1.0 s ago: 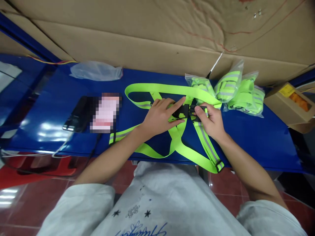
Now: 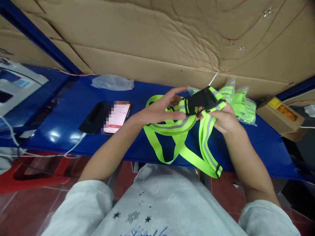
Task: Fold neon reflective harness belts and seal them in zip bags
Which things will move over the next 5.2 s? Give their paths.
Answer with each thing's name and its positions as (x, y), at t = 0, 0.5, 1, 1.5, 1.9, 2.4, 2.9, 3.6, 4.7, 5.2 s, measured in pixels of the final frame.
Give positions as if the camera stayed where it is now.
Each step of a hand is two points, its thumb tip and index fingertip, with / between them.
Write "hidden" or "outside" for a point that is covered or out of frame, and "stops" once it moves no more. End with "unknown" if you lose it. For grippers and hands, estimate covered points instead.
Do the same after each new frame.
neon reflective harness belt: (186, 125) (185, 126) (187, 129) (184, 134) (181, 134) (179, 138) (180, 136) (177, 134) (180, 129) (175, 130)
left hand: (188, 119)/(191, 90) (198, 114)/(192, 107) (205, 124)/(203, 115) (198, 125)/(192, 119) (196, 120)/(192, 116) (196, 130)/(195, 123) (195, 138)/(198, 128) (190, 132)/(187, 126) (189, 140)/(188, 142) (189, 128)/(189, 131)
right hand: (205, 108)/(206, 101) (194, 114)/(194, 117) (212, 104)/(205, 112) (198, 109)/(187, 115) (196, 111)/(184, 113) (183, 124)/(182, 109) unknown

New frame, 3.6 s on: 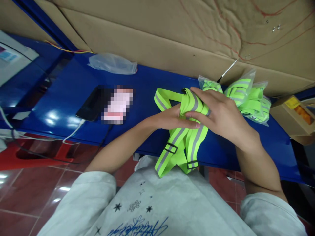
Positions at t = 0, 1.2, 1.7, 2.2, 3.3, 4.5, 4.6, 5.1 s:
neon reflective harness belt: (186, 129) (189, 123) (183, 125) (198, 116) (187, 120) (186, 127) (188, 127) (195, 119)
left hand: (203, 129)/(197, 122) (200, 137)/(196, 139) (200, 123)/(198, 127) (202, 131)/(202, 134) (200, 131)/(203, 126) (189, 129)/(185, 130) (189, 129)/(188, 130) (198, 127)/(199, 121)
right hand: (185, 115)/(186, 90) (195, 95)/(195, 102) (183, 108)/(190, 107) unknown

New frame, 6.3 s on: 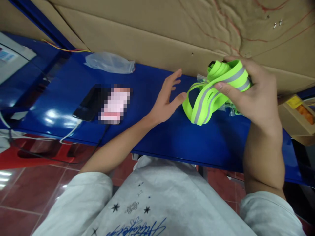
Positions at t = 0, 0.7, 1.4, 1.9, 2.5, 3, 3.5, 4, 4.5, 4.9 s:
neon reflective harness belt: (217, 88) (200, 99) (202, 111) (191, 114) (194, 111) (201, 105) (189, 116) (196, 107) (187, 109) (185, 109)
left hand: (192, 99)/(187, 76) (206, 124)/(203, 111) (196, 138)/(196, 129) (198, 133)/(198, 129) (201, 131)/(199, 125) unknown
right hand: (214, 86)/(221, 62) (189, 106)/(192, 73) (202, 92)/(195, 104) (188, 112)/(189, 91) (183, 110)/(185, 98) (203, 99)/(193, 105) (184, 136)/(184, 109) (188, 120)/(191, 107) (179, 119)/(185, 104) (177, 121)/(183, 104)

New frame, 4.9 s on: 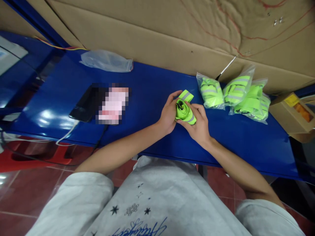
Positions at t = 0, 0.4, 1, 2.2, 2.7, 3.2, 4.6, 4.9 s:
neon reflective harness belt: (185, 108) (189, 110) (195, 114) (197, 112) (199, 106) (203, 103) (206, 110) (210, 104)
clear plastic zip bag: (107, 61) (107, 61) (107, 61) (107, 61) (120, 66) (169, 94) (172, 122) (171, 119)
left hand: (180, 98)/(182, 93) (178, 96)/(186, 100) (190, 101)/(193, 104) (191, 101)/(196, 93) (151, 78)/(142, 71) (173, 114)/(183, 85) (182, 128)/(183, 98) (188, 134)/(190, 102)
right hand: (177, 120)/(183, 104) (186, 112)/(195, 101) (198, 119)/(201, 100) (197, 112)/(192, 103) (202, 105)/(199, 97) (206, 101)/(201, 97) (209, 109)/(199, 105) (212, 101)/(206, 98)

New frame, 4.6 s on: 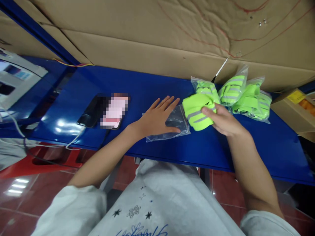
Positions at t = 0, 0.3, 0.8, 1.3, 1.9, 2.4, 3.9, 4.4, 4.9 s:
neon reflective harness belt: (198, 111) (202, 106) (207, 112) (209, 115) (205, 128) (196, 127) (180, 125) (165, 125) (166, 119)
clear plastic zip bag: (167, 125) (167, 122) (171, 116) (169, 118) (171, 122) (169, 122) (166, 120) (172, 124) (171, 119)
left hand: (178, 131)/(178, 101) (185, 136)/(185, 104) (185, 132)/(187, 100) (187, 131)/(187, 104) (190, 140)/(196, 112) (186, 136)/(191, 110) (187, 126)/(188, 105) (192, 120)/(201, 106) (192, 126)/(211, 111)
right hand: (199, 110)/(193, 107) (202, 103)/(200, 100) (207, 108)/(204, 107) (206, 110)/(206, 110) (201, 124)/(200, 120) (192, 124)/(194, 114) (191, 117)/(188, 119) (190, 134)/(183, 125) (184, 141)/(182, 139)

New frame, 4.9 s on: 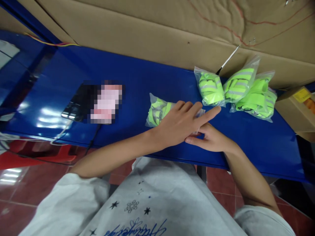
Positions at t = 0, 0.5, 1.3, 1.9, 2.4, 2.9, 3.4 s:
neon reflective harness belt: (165, 115) (164, 128) (163, 120) (166, 121) (167, 121) (169, 124) (172, 127)
clear plastic zip bag: (172, 115) (168, 127) (166, 116) (168, 116) (169, 115) (170, 120) (171, 124)
left hand: (194, 123)/(216, 108) (184, 115)/(187, 107) (173, 90)/(172, 95) (178, 96)/(173, 94) (177, 96)/(173, 95) (181, 101)/(176, 98) (184, 105)/(179, 102)
right hand: (185, 140)/(182, 137) (189, 132)/(188, 132) (190, 115)/(194, 120) (189, 116)/(195, 120) (191, 116)/(195, 119) stops

